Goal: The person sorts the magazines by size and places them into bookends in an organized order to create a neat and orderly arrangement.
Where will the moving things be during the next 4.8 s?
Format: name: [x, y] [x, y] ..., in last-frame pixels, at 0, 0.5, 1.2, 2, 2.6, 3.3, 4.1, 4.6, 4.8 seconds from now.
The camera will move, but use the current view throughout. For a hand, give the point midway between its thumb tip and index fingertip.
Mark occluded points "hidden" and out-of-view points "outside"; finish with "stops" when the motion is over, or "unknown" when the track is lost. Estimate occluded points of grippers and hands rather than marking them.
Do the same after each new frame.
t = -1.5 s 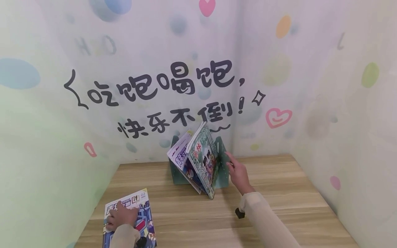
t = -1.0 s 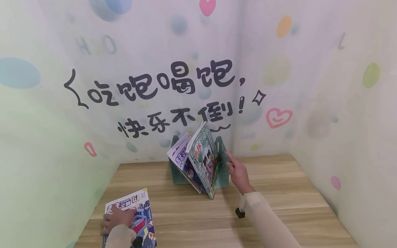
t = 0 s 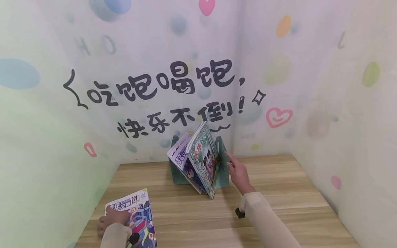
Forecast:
purple illustrated magazine: [132, 221] [132, 221] [133, 222] [144, 219] [149, 219] [153, 218] [155, 216] [160, 214] [161, 214]
left hand: [119, 211] [118, 213] [117, 213] [127, 206] [131, 202] [135, 202] [137, 200] [142, 199] [145, 198]

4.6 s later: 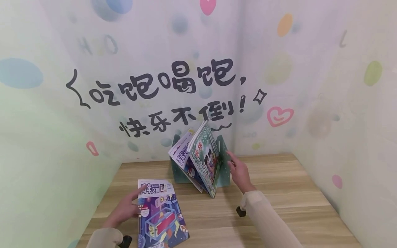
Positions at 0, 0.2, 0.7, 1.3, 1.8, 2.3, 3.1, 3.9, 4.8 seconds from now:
purple illustrated magazine: [161, 213] [163, 212] [163, 211] [164, 210] [165, 210] [163, 209] [165, 201] [167, 195] [164, 194]
left hand: [144, 198] [147, 196] [147, 196] [149, 196] [151, 195] [151, 192] [153, 185] [151, 179] [149, 179]

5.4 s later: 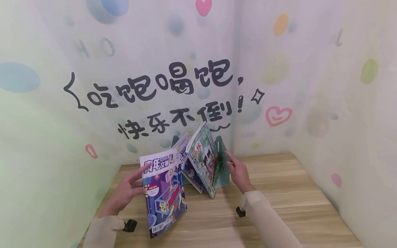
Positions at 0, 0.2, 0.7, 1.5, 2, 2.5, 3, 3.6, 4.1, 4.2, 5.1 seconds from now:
purple illustrated magazine: [164, 192] [166, 188] [166, 186] [169, 176] [171, 173] [171, 167] [173, 167] [175, 165] [177, 163] [178, 163] [182, 163]
left hand: [150, 175] [151, 174] [153, 171] [154, 163] [156, 161] [157, 160] [158, 161] [160, 160] [163, 161] [164, 161] [169, 162]

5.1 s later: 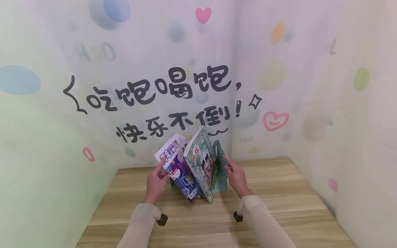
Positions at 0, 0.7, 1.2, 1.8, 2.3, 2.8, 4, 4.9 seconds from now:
purple illustrated magazine: [180, 167] [173, 157] [177, 160] [180, 161] [182, 164] [183, 166] stops
left hand: [167, 165] [161, 159] [169, 161] [174, 162] [177, 164] [179, 166] [170, 165] [174, 165]

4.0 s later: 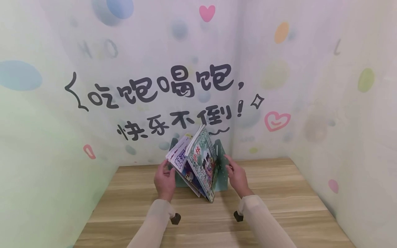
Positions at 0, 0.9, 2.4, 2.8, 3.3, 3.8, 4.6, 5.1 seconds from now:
left hand: [170, 164] [175, 164] [178, 160] [177, 160] [175, 158] [177, 158] [175, 157] [179, 161]

